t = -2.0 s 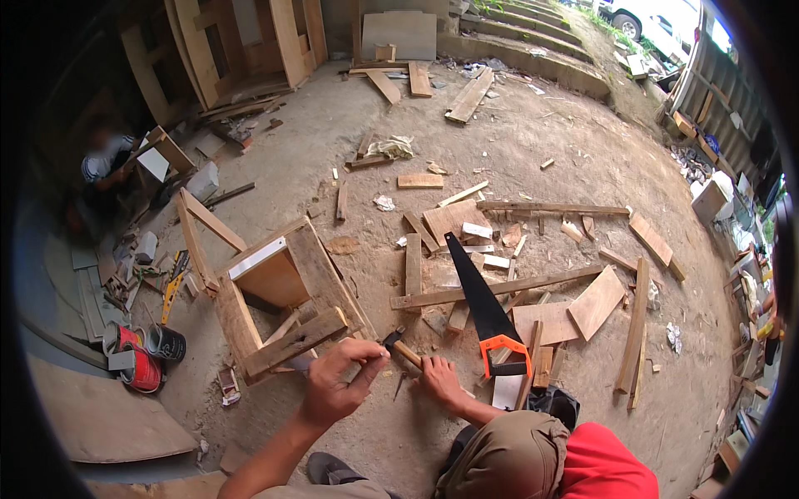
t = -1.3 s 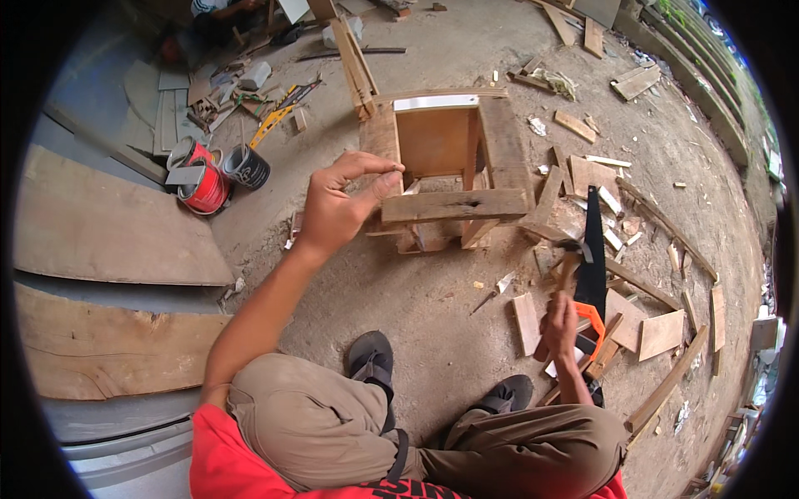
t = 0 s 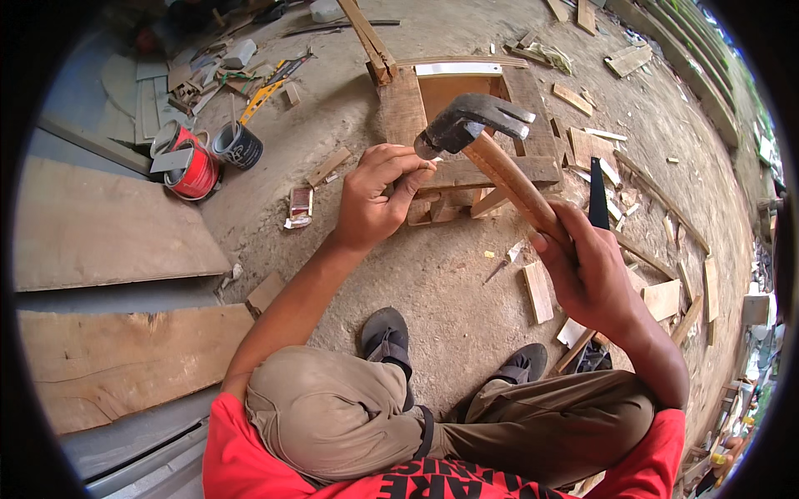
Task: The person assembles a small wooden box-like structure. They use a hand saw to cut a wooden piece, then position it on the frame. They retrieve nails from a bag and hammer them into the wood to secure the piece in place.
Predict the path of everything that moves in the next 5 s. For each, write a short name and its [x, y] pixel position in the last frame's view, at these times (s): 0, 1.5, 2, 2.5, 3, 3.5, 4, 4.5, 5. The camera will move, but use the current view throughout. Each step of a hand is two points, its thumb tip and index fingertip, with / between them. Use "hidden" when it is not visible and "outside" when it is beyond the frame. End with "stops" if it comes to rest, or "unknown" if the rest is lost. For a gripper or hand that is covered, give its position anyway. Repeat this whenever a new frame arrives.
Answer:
claw hammer with wooden handle: [506, 175] [513, 165] [509, 175] [514, 175] [502, 189] [521, 174] [539, 164] [535, 191] [508, 201]
left hand: [428, 174]/[424, 167] [425, 176]/[428, 169] [426, 173]/[427, 168] [438, 203]/[431, 163] stops
right hand: [538, 242]/[539, 213] [538, 231]/[547, 211] [532, 236]/[546, 227] [540, 243]/[545, 216] [535, 253]/[537, 223] [536, 239]/[541, 214] [535, 235]/[550, 222] [547, 225]/[525, 250] [516, 255]/[515, 271]

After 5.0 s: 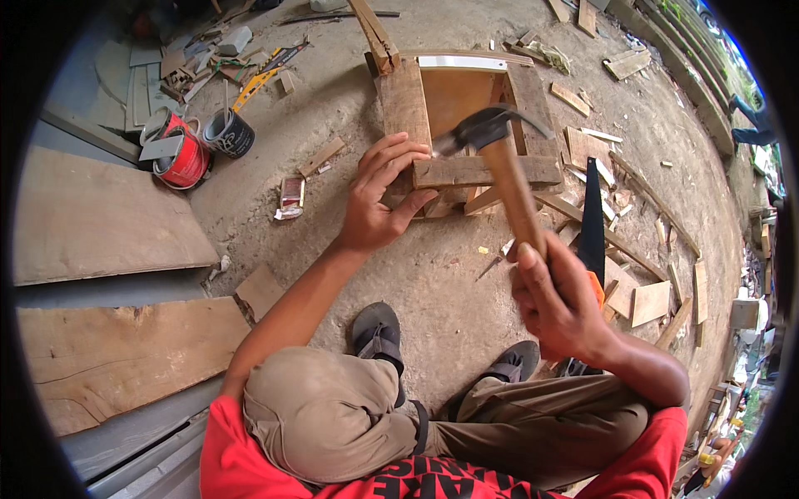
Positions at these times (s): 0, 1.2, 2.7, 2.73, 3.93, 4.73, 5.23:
claw hammer with wooden handle: [514, 197] [529, 173] [587, 91] [589, 89] [540, 183] [524, 179] [519, 176]
small wooden chair-like frame: [464, 125] [464, 125] [498, 94] [501, 92] stops
left hand: [435, 195]/[423, 158] [436, 196]/[421, 154] [457, 59]/[434, 79] [461, 58]/[435, 70] [479, 142]/[471, 116] [468, 143]/[466, 116] [476, 144]/[470, 115]
right hand: [522, 253]/[518, 268] [521, 258]/[535, 240] [577, 100]/[575, 111] [580, 102]/[578, 111] [531, 231]/[527, 217] [517, 230]/[516, 218] [514, 226]/[516, 213]

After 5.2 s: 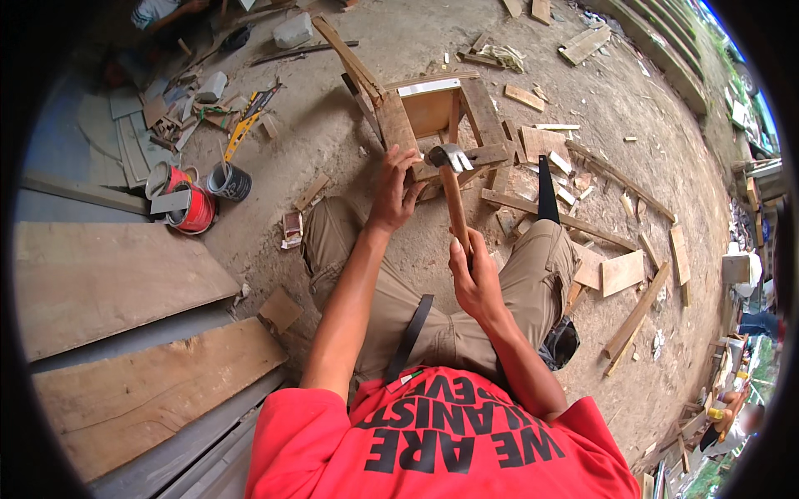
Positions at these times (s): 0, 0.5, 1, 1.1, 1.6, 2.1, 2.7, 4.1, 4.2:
claw hammer with wooden handle: [456, 206] [448, 209] [455, 206] [454, 202] [472, 216] [458, 191] [459, 209] [464, 214] [471, 208]
right hand: [453, 244]/[458, 231] [455, 247]/[458, 233] [459, 240]/[462, 231] [462, 238]/[464, 227] [472, 250]/[476, 252] [462, 239]/[463, 236] [458, 249]/[462, 249] [473, 243]/[473, 254] [477, 243]/[478, 257]

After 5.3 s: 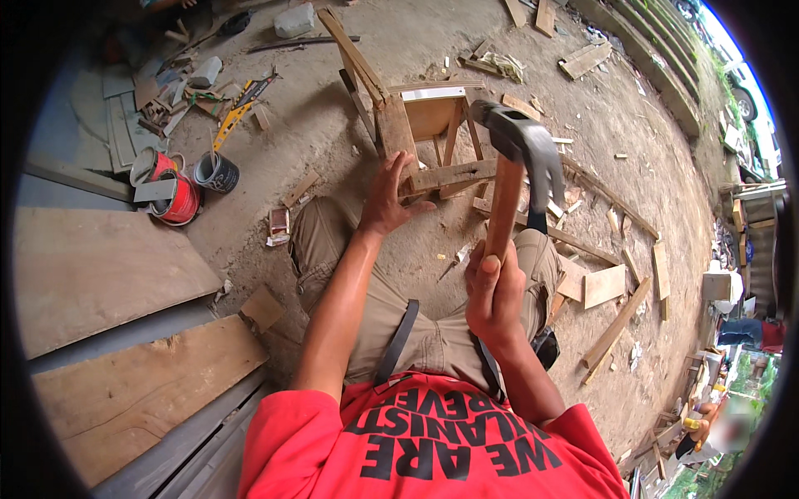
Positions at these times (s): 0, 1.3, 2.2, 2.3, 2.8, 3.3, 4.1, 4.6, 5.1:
claw hammer with wooden handle: [506, 206] [523, 204] [516, 198] [519, 209] [523, 182] [549, 202] [466, 268] [470, 272] [479, 277]
small wooden chair-like frame: [437, 137] [441, 133] [439, 132] [444, 132] [446, 140] [438, 139] [429, 138] [425, 134] [414, 130]
left hand: [435, 207]/[403, 150] [463, 150]/[436, 167] [461, 151]/[432, 174] [462, 153]/[435, 175] [429, 109]/[434, 126] [484, 155]/[447, 163] [484, 117]/[464, 134] [452, 160]/[440, 138] [486, 201]/[506, 187]
right hand: [473, 258]/[472, 261] [523, 239]/[510, 251] [514, 236]/[509, 249] [514, 238]/[508, 251] [530, 218]/[513, 241] [556, 224]/[550, 246] [479, 284]/[491, 283] [492, 280]/[498, 273] [544, 300]/[544, 299]

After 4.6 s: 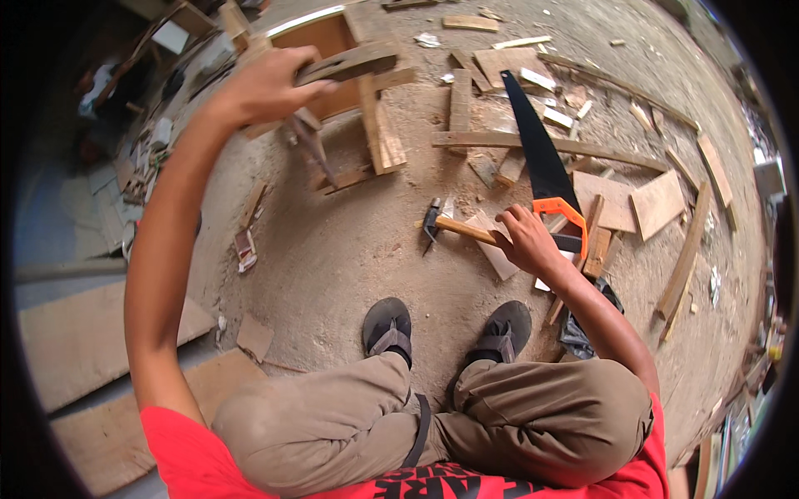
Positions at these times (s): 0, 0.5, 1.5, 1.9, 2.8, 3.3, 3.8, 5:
claw hammer with wooden handle: [467, 231] [500, 236] stops
black plastic bag: [589, 322] [589, 322] [588, 316] [591, 307] [591, 307] [589, 311] [591, 309] [607, 304]
left hand: [328, 91]/[309, 76] [378, 114]/[389, 77] [565, 309]/[567, 303] [565, 290]/[582, 288] [573, 285]/[583, 283] [570, 310]/[566, 301] [569, 302]/[571, 296] [581, 259]/[573, 257]
right hand: [496, 232]/[502, 221] [579, 241]/[579, 240] [559, 338]/[595, 321] [593, 318]/[600, 310] [609, 306]/[606, 299] [585, 316]/[591, 307] [596, 311]/[594, 312] [604, 338]/[629, 312]

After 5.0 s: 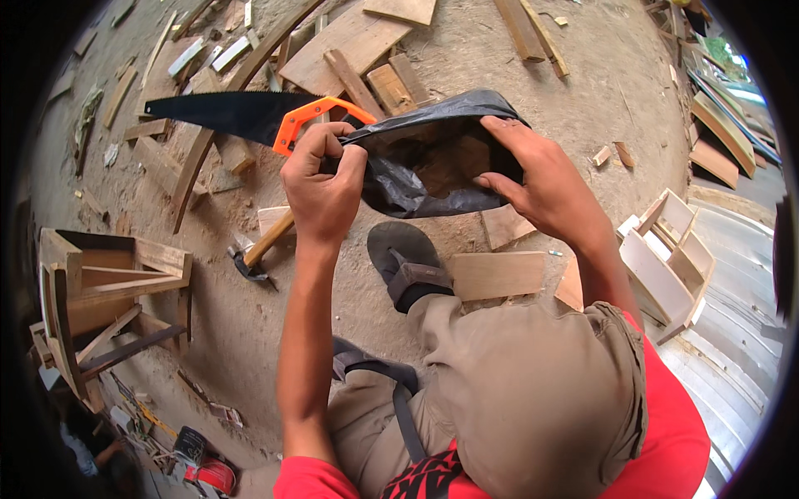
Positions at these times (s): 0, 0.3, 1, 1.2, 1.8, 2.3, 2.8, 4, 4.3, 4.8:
black plastic bag: [434, 155] [409, 167] [399, 174] [387, 178] [319, 188] [252, 326] [270, 306] [278, 317] [279, 321] [275, 315]
left hand: [359, 142]/[350, 152] [377, 174]/[350, 146] [349, 174]/[335, 164] [343, 196]/[337, 188] [267, 215]/[263, 197] [242, 346]/[234, 341] [266, 324]/[258, 321] [277, 333]/[276, 318] [271, 333]/[272, 316] [266, 329]/[262, 323]
right hand: [487, 172]/[484, 117] [438, 157]/[437, 129] [390, 206]/[379, 165] [388, 205]/[392, 169] [362, 215]/[350, 172] [262, 320]/[234, 325] [271, 304]/[259, 304] [280, 330]/[265, 318] [274, 325]/[269, 314] [273, 291]/[263, 297]

